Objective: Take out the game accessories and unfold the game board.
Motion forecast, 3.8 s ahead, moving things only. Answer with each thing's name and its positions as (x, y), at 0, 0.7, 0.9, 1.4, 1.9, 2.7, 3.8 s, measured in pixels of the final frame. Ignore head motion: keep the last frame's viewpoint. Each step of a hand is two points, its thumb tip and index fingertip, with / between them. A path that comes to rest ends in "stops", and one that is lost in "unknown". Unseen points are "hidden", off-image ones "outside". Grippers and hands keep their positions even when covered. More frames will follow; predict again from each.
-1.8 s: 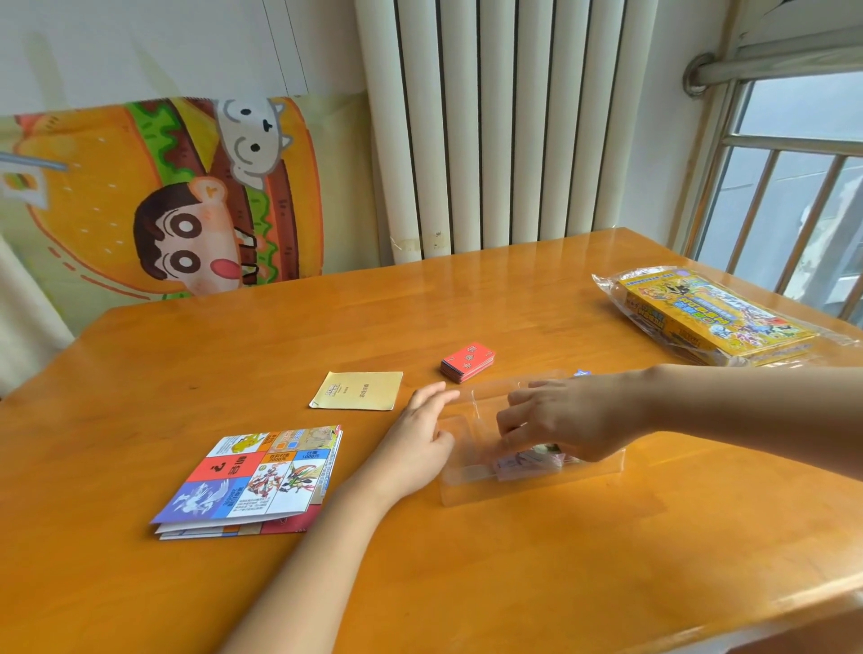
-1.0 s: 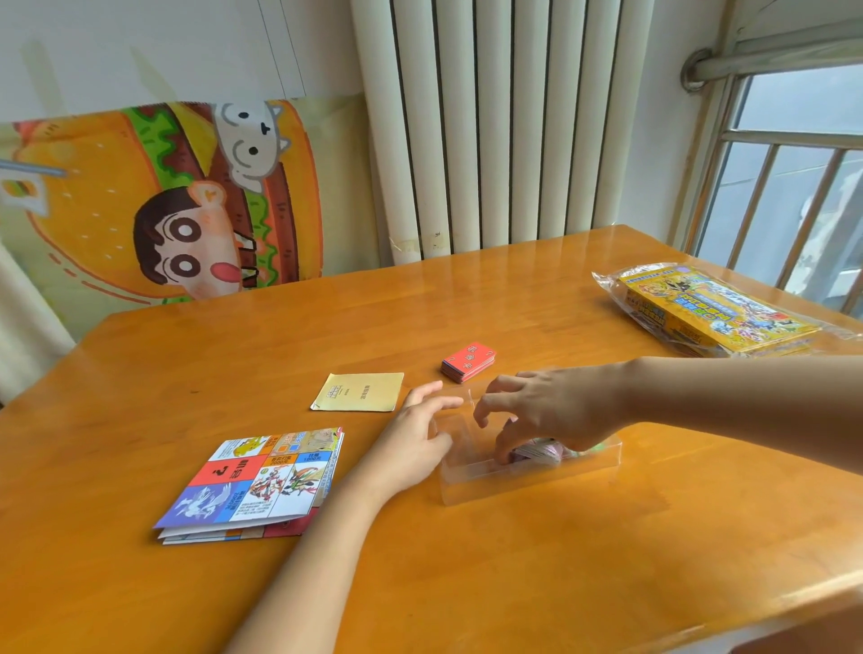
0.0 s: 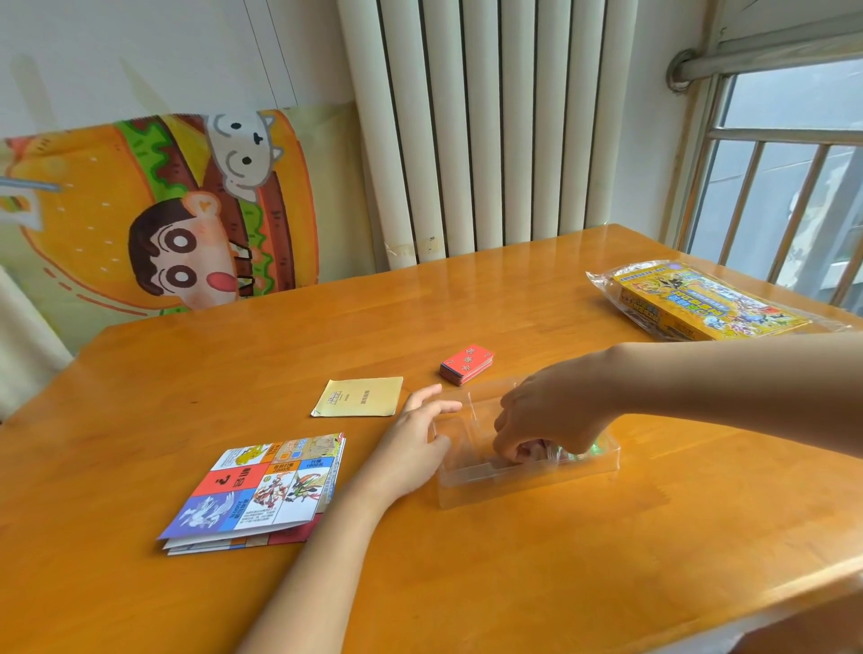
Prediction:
white and green card deck: (534, 450) (536, 340) (547, 320) (556, 336) (561, 344) (558, 351) (540, 349)
left hand: (440, 434)/(464, 402) (494, 386)/(490, 361) (530, 357)/(513, 320) (539, 348)/(536, 342) (554, 357)/(540, 350) (534, 354)/(531, 348) (526, 338)/(522, 325)
right hand: (548, 428)/(522, 454) (538, 370)/(527, 354) (546, 343)/(543, 327) (549, 349)/(552, 340) (568, 358)/(555, 340) (549, 339)/(547, 341) (581, 378)/(568, 380)

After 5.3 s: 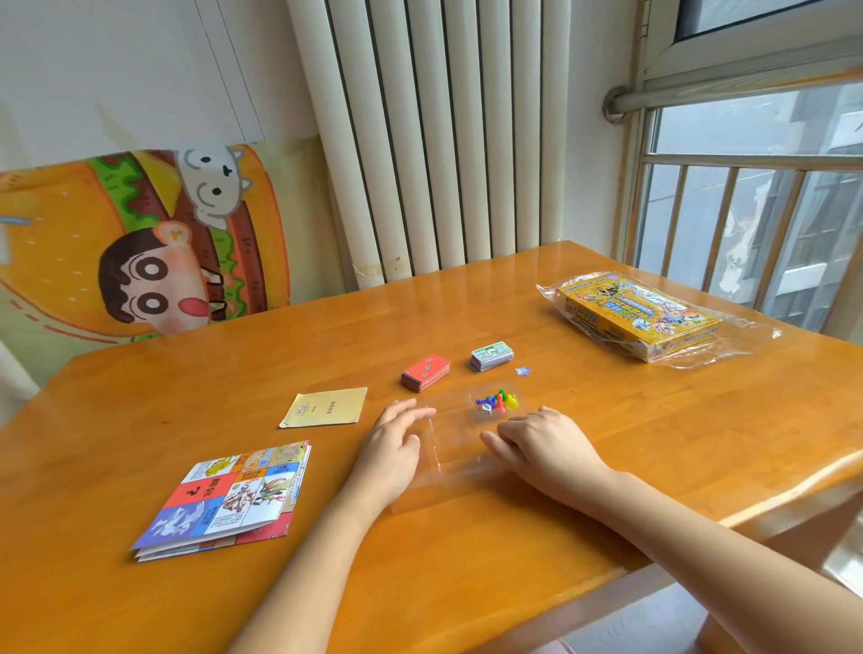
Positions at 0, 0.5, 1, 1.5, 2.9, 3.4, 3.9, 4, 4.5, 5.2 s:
clear plastic tray: (465, 442) (465, 442) (465, 442) (465, 442) (465, 442) (465, 442) (418, 442) (412, 439) (411, 443) (417, 450)
bunch of colored pawns and die: (496, 402) (496, 402) (496, 402) (496, 402) hidden hidden (539, 418) (537, 435) (530, 460) (529, 442)
left hand: (405, 433)/(433, 407) (410, 433)/(433, 407) (416, 432)/(432, 406) (408, 428)/(426, 408) (390, 439)/(410, 409) (388, 448)/(410, 428) (370, 453)/(376, 444) (366, 452)/(368, 444) (362, 447)/(359, 449) (428, 503)/(423, 462)
right hand: (480, 429)/(515, 452) (546, 376)/(563, 388) (556, 413)/(551, 409) (530, 391)/(525, 387) (448, 398)/(458, 405) (439, 394)/(467, 402) (518, 413)/(544, 433) (514, 424)/(541, 441) (506, 465)/(510, 460) (512, 438)/(519, 439)

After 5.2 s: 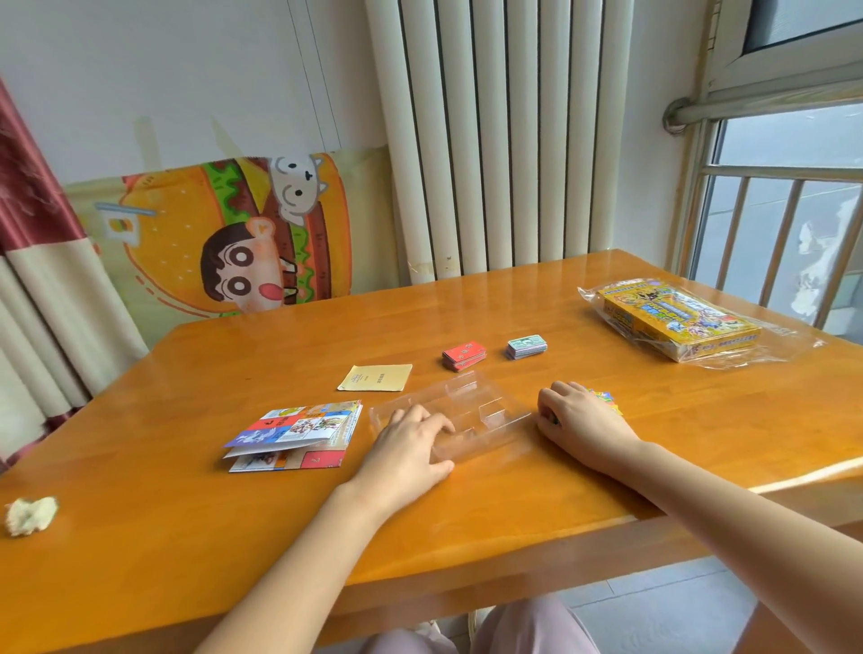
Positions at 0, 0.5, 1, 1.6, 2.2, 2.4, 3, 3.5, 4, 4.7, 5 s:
clear plastic tray: (452, 421) (462, 375) (240, 371) (90, 533) stops
colorful folding game board: (297, 434) (297, 434) (297, 434) (301, 437) (318, 433) (306, 434) (320, 442) (320, 442) (320, 442) (310, 451) (289, 427)
red card deck: (464, 355) (464, 355) (464, 355) (464, 355) (464, 355) (464, 355) (464, 355) (462, 356) (454, 363) (419, 386) (407, 408)
yellow paper booklet: (375, 378) (375, 378) (375, 378) (375, 378) (375, 378) (375, 378) (389, 377) (383, 374) (348, 372) (239, 410) (239, 410)
bunch of colored pawns and die: (550, 417) (566, 415) (581, 413) stops
left hand: (456, 452)/(454, 419) (417, 404)/(423, 399) (247, 399)/(245, 395) (144, 504)/(134, 504) (292, 437)/(293, 428) (351, 411)/(348, 401) (397, 395)/(395, 356) (388, 384)/(389, 358) (358, 377)/(342, 362) (337, 445)/(317, 411) (283, 396)/(265, 403)
right hand: (534, 411)/(541, 414) (522, 408)/(517, 385) (414, 391)/(409, 360) (333, 458)/(326, 425) (439, 410)/(424, 400) (477, 393)/(468, 390) (479, 370)/(463, 336) (463, 373)/(451, 350) (447, 381)/(451, 358) (403, 394)/(407, 390) (396, 420)/(399, 383)

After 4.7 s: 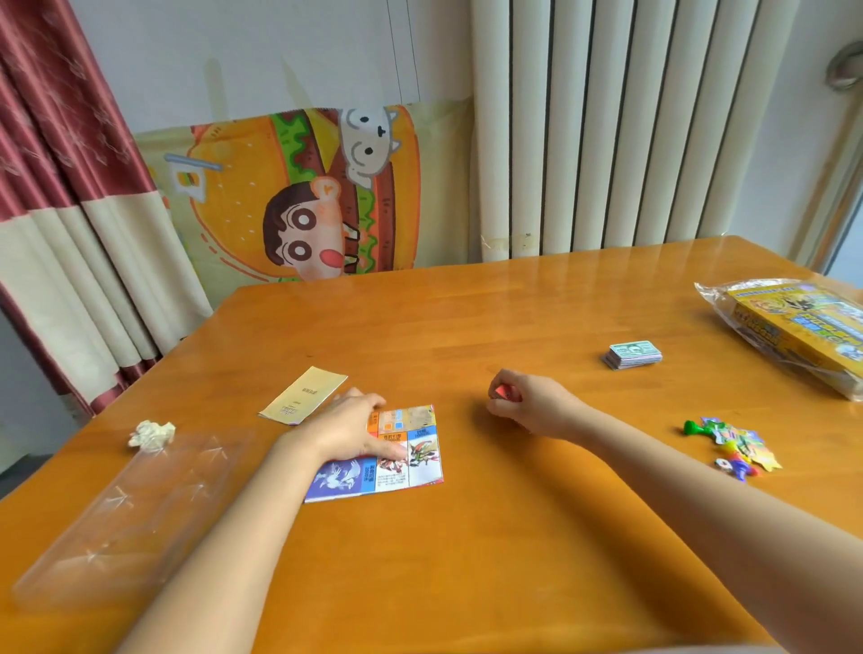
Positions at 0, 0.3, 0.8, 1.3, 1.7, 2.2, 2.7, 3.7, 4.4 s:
colorful folding game board: (378, 452) (357, 424) (293, 324) (361, 281) (505, 283) (561, 288) (562, 289) (587, 277) (534, 212)
red card deck: (507, 394) (493, 422) (312, 466) (333, 467) stops
white and green card deck: (634, 353) (634, 353) (634, 353) (634, 353) (617, 353) (703, 351) (732, 343) stops
left hand: (411, 455)/(386, 407) (353, 390)/(333, 397) (247, 349)/(251, 330) (332, 323)/(334, 302) (477, 317)/(481, 298) (535, 317)/(540, 299) (523, 317)/(532, 297) (550, 209)/(543, 215) (468, 273)/(486, 278)
right hand: (488, 402)/(491, 396) (481, 434)/(485, 389) (298, 481)/(321, 419) (464, 369)/(466, 342) (604, 357)/(597, 342) (681, 352)/(684, 344) (629, 294)/(608, 270) (647, 95)/(668, 74) (565, 182)/(565, 171)

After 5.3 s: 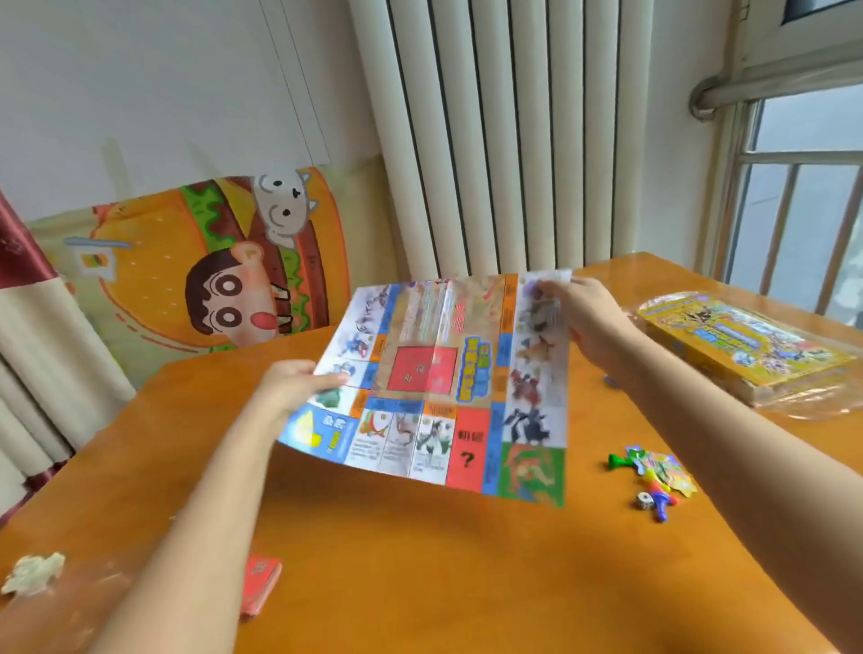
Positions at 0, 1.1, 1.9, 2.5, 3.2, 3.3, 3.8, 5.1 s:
colorful folding game board: (438, 378) (422, 436) (428, 451) (412, 436) (432, 405) (445, 403) (430, 396) (440, 455)
left hand: (353, 384)/(343, 384) (442, 475)/(395, 424) (433, 499)/(398, 438) (384, 467)/(360, 432) (392, 439)/(406, 426) (398, 436)/(423, 417) (344, 442)/(361, 418) (422, 478)/(417, 442)
right hand: (534, 287)/(527, 288) (532, 374)/(556, 400) (497, 487)/(487, 444) (492, 460)/(480, 433) (438, 402)/(449, 390) (422, 401)/(469, 373) (440, 371)/(427, 364) (483, 456)/(484, 428)

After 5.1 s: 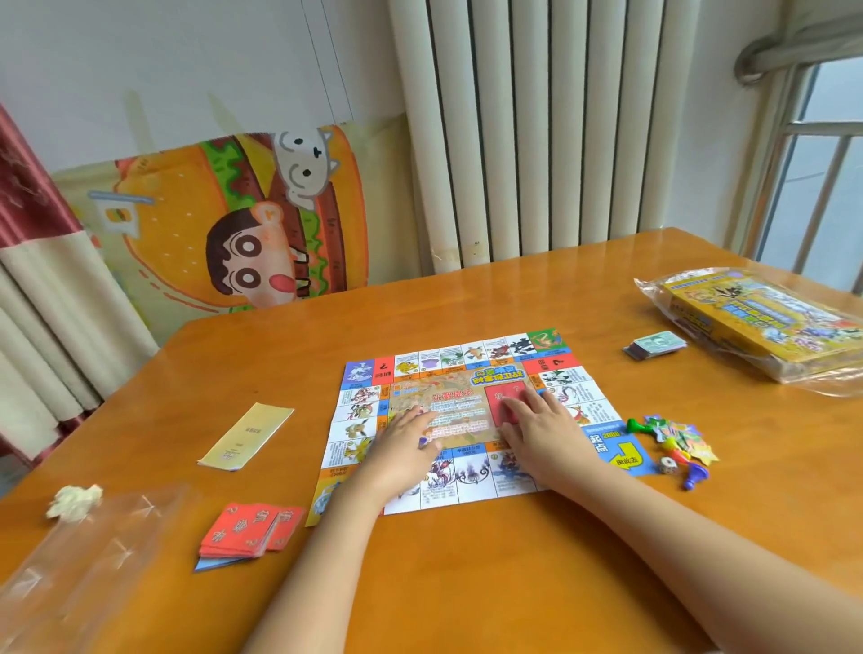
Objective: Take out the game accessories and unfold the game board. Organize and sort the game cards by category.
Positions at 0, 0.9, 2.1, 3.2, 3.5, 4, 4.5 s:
red card deck: (247, 533) (247, 533) (307, 648) (442, 428) (434, 399) (411, 406) (433, 417)
left hand: (440, 436)/(435, 403) (398, 472)/(401, 450) outside/(315, 608) (452, 417)/(470, 415) (449, 391)/(452, 391) (433, 406)/(435, 391) (448, 419)/(452, 406)
right hand: (501, 418)/(502, 392) (496, 410)/(492, 400) (462, 515)/(451, 499) (426, 460)/(396, 402) (409, 438)/(422, 384) (432, 405)/(437, 379) (445, 412)/(471, 413)

